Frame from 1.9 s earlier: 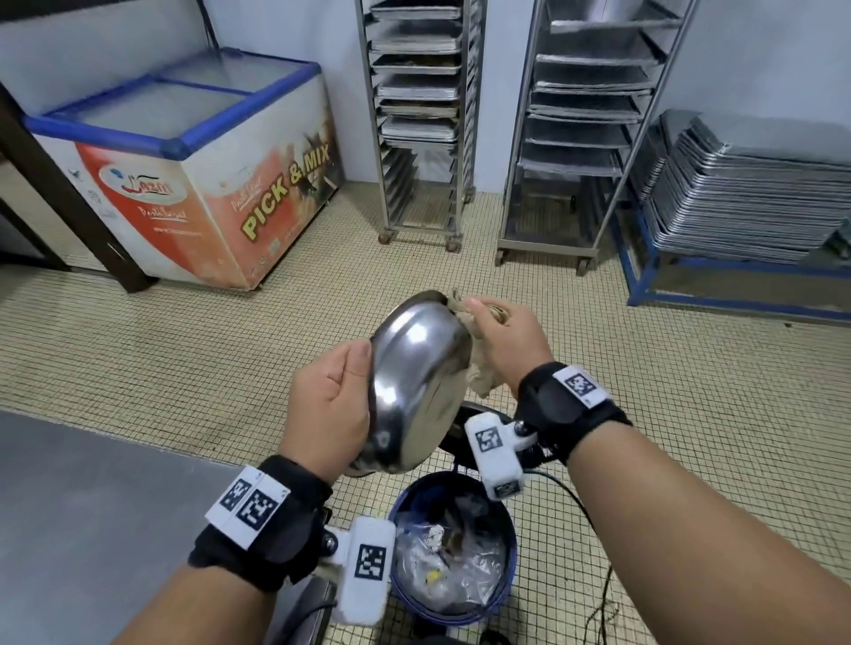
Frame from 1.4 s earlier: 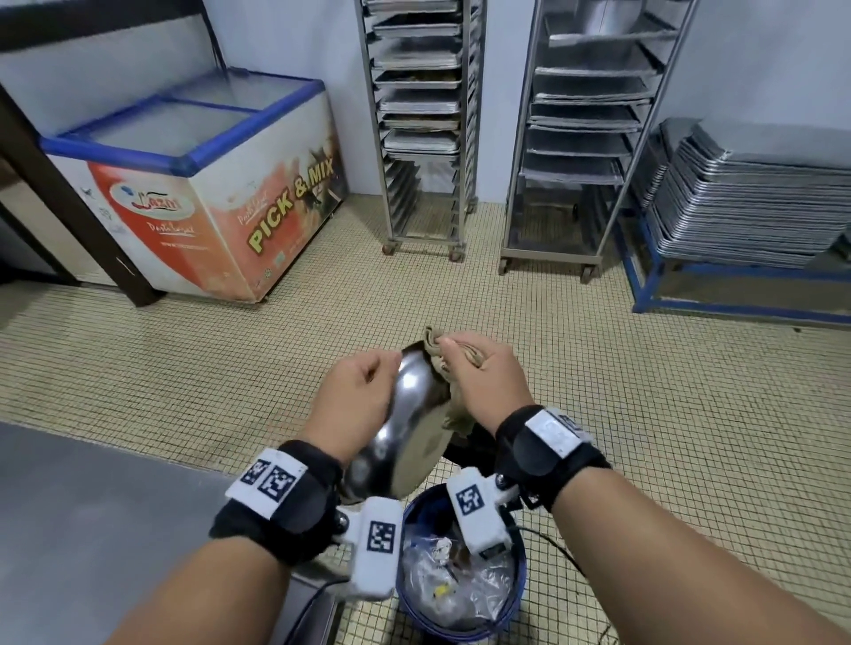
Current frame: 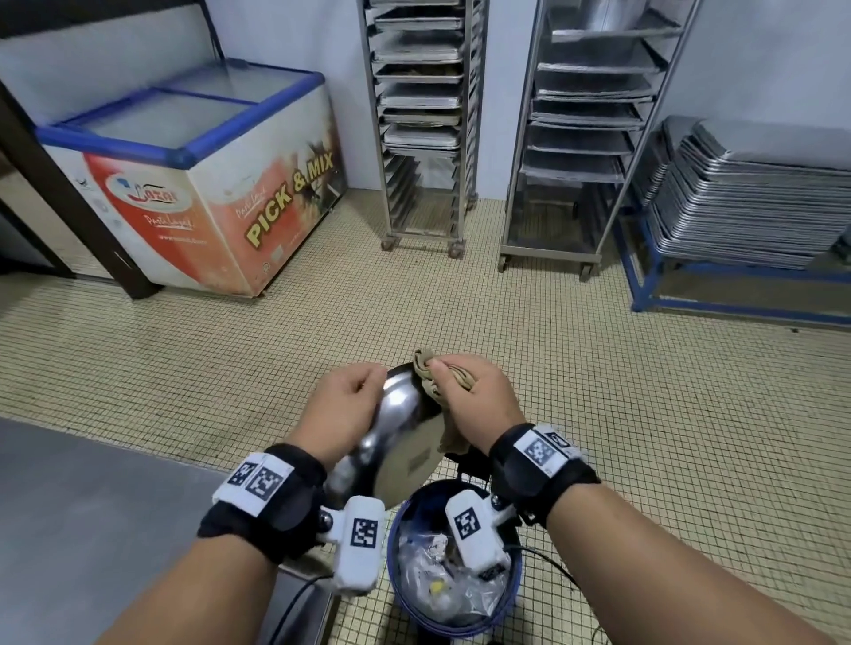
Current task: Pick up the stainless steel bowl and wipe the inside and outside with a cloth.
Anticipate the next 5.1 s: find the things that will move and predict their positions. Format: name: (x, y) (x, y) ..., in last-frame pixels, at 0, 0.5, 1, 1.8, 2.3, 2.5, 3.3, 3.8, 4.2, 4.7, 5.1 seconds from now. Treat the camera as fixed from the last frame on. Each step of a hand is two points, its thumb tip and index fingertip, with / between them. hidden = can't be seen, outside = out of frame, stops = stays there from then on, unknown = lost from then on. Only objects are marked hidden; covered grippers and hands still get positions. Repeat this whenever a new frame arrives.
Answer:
shallow stainless steel bowl with barcode label: (395, 436) (395, 447) (406, 395) (397, 407) (402, 398) (408, 378) (403, 398) (396, 372) (372, 340) (344, 337) (341, 335)
beige cloth: (437, 378) (422, 387) (480, 390) (449, 377) (464, 370) (486, 384) (449, 353) (476, 368) (456, 416) (487, 366) (423, 397)
left hand: (385, 366)/(390, 401) (382, 372)/(384, 404) (346, 354)/(360, 385) (377, 366)/(389, 379) (364, 345)/(367, 385) (340, 339)/(356, 375) (376, 345)/(384, 374) (314, 327)/(338, 361) (278, 328)/(309, 323) (251, 342)/(289, 343) (253, 337)/(288, 340)
right hand: (435, 360)/(430, 363) (412, 377)/(407, 375) (481, 344)/(473, 348) (440, 347)/(433, 349) (463, 331)/(454, 335) (495, 339)/(477, 355) (446, 333)/(439, 329) (490, 318)/(478, 321) (469, 373)/(453, 386) (479, 352)/(471, 347) (416, 400)/(411, 394)

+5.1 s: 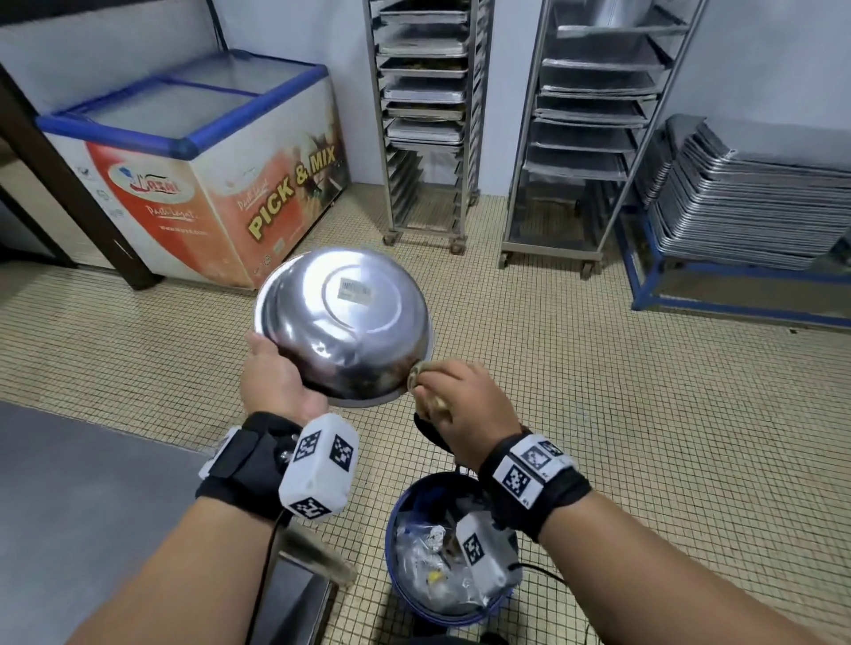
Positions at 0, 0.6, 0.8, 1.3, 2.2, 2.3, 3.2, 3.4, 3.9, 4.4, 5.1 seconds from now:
shallow stainless steel bowl with barcode label: (344, 323) (362, 338) (369, 349) (370, 341) (391, 373) (391, 372) (385, 373) (386, 379) (386, 376) (390, 380) (354, 342)
beige cloth: (424, 386) (438, 407) (459, 402) (449, 406) (455, 349) (467, 349) (423, 337) (419, 336) (415, 325) (401, 313) (457, 388)
left hand: (257, 323)/(291, 328) (289, 343)/(319, 340) (311, 357)/(339, 355) (308, 351)/(324, 345) (320, 337)/(354, 338) (321, 338)/(354, 339) (331, 328)/(362, 328) (331, 329)/(363, 332) (322, 334)/(359, 346) (333, 320)/(363, 352) (260, 315)/(300, 321)
right hand: (417, 388)/(412, 383) (428, 410)/(422, 394) (456, 390)/(446, 380) (440, 401)/(434, 393) (444, 350)/(443, 332) (455, 342)/(453, 328) (415, 363)/(416, 323) (414, 359)/(413, 322) (411, 351)/(406, 313) (398, 340)/(386, 305) (463, 351)/(442, 339)

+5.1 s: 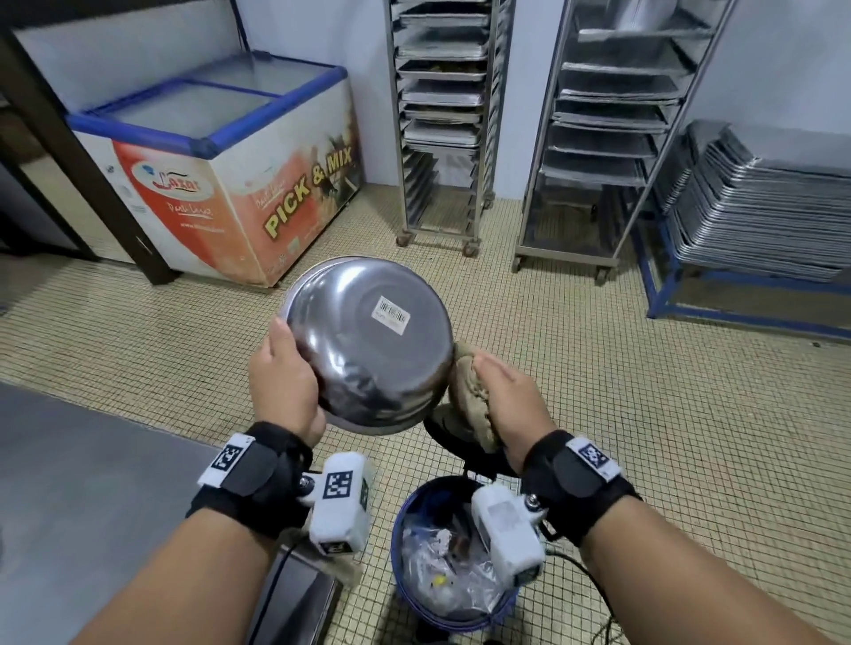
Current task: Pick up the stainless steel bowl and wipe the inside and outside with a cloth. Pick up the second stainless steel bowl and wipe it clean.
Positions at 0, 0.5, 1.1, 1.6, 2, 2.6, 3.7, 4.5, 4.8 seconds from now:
shallow stainless steel bowl with barcode label: (368, 344) (385, 357) (394, 356) (400, 386) (411, 390) (419, 371) (280, 456) outside outside
beige cloth: (469, 394) (456, 339) (445, 353) (430, 329) (465, 360) (466, 333) (383, 419) (166, 593) (143, 576)
left hand: (277, 315)/(316, 322) (305, 324)/(343, 325) (333, 350)/(360, 332) (350, 329)/(383, 346) (359, 326)/(395, 345) (370, 313)/(389, 371) (285, 528)/(287, 515) outside outside
right hand: (476, 357)/(455, 343) (453, 364)/(447, 329) (439, 389)/(427, 358) (435, 359)/(425, 319) (463, 368)/(463, 343) (466, 292)/(449, 291) (373, 378)/(365, 401) (136, 620)/(140, 564) (124, 605)/(120, 553)

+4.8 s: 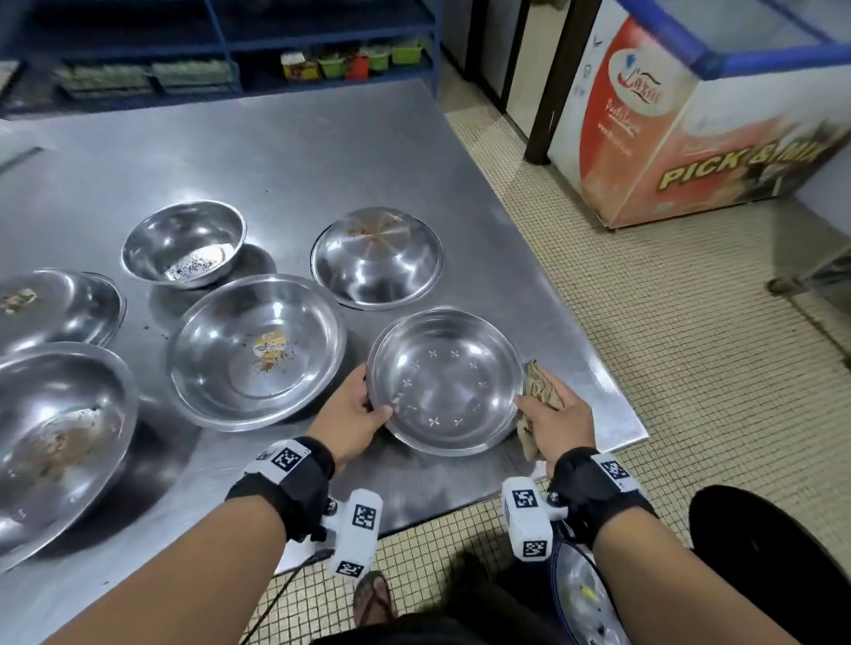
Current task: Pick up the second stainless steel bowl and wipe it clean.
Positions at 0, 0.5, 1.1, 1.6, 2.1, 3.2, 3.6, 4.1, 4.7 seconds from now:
shallow stainless steel bowl with barcode label: (445, 380) (403, 310) stops
beige cloth: (537, 396) (515, 331) (349, 357) (377, 359) (678, 441) outside outside outside outside
stainless steel bowl with round orange sticker: (257, 351) (259, 349) (272, 351) (286, 278) (533, 352) outside outside outside outside
left hand: (388, 414)/(394, 366) (309, 398)/(315, 415) (218, 405)/(205, 390) (201, 313)/(204, 286) (475, 316)/(475, 282) outside outside outside outside
right hand: (518, 401)/(532, 366) (494, 332)/(506, 291) (326, 359)/(333, 314) (353, 351)/(364, 313) (637, 424)/(682, 390) outside outside outside outside

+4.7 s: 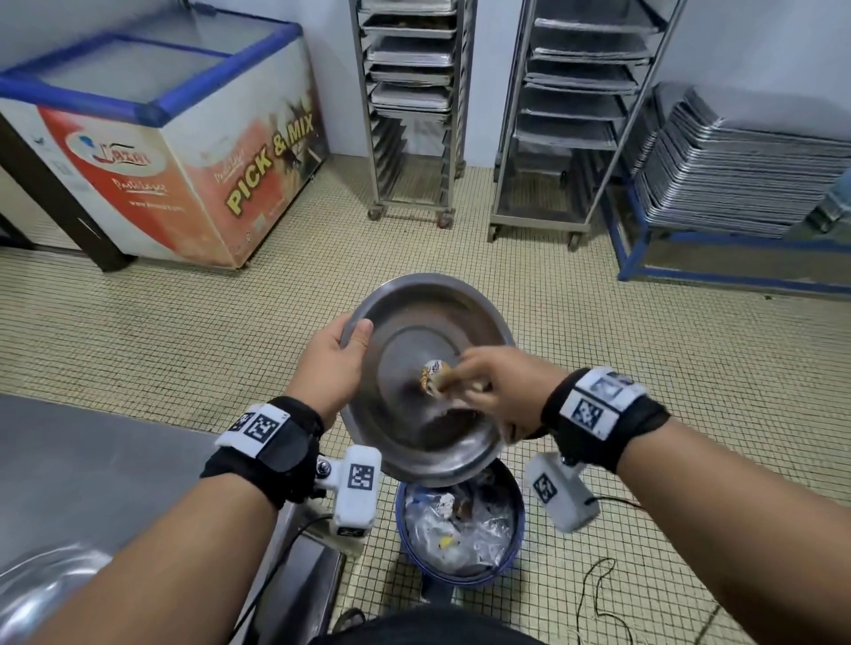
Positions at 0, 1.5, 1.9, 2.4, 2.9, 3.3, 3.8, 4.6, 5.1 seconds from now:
beige cloth: (449, 383) (454, 382) (468, 335) (442, 417) (471, 352) (446, 416) (464, 363) (463, 371) (485, 419)
stainless steel bowl with round orange sticker: (428, 378) (435, 360) (432, 352) (443, 352) (466, 350) (442, 350) (438, 366) (430, 357) (409, 340)
left hand: (367, 315)/(386, 319) (381, 307)/(404, 295) (389, 304)/(411, 282) (400, 297)/(422, 277) (425, 295)/(447, 278) (410, 300)/(429, 280) (400, 311)/(421, 297) (391, 304)/(410, 285) (358, 291)/(377, 271)
right hand: (450, 397)/(431, 387) (442, 384)/(437, 377) (460, 342)/(450, 332) (442, 423)/(428, 414) (467, 362)/(463, 351) (444, 417)/(431, 410) (453, 368)/(454, 363) (452, 375)/(450, 374) (474, 415)/(468, 415)

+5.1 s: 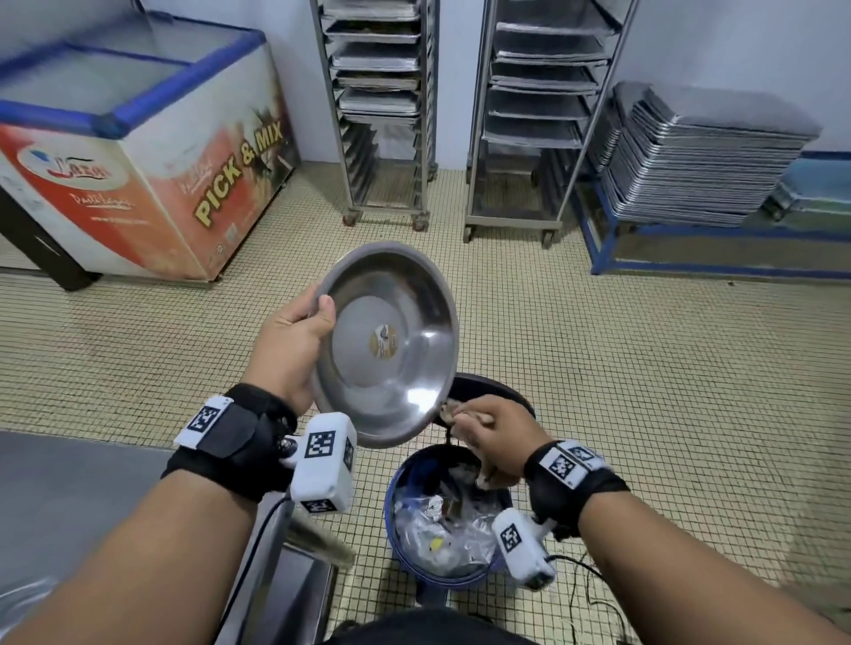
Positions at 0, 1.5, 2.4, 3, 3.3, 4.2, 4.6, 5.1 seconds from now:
beige cloth: (465, 419) (388, 393) (440, 340) (415, 447) (403, 406) (449, 417) (438, 393) (495, 387)
stainless steel bowl with round orange sticker: (384, 344) (423, 368) (414, 379) (417, 370) (436, 361) (412, 378) (421, 371) (384, 374)
left hand: (331, 299)/(349, 278) (367, 316)/(379, 340) (353, 310)/(376, 306) (357, 323)/(374, 300) (371, 318)/(390, 295) (361, 331)/(374, 305) (371, 329)/(386, 304) (321, 334)/(333, 306)
right hand: (454, 416)/(449, 416) (368, 368)/(357, 364) (447, 345)/(433, 340) (398, 421)/(393, 433) (389, 386)/(381, 392) (456, 426)/(439, 403) (447, 413)/(438, 397) (488, 384)/(479, 382)

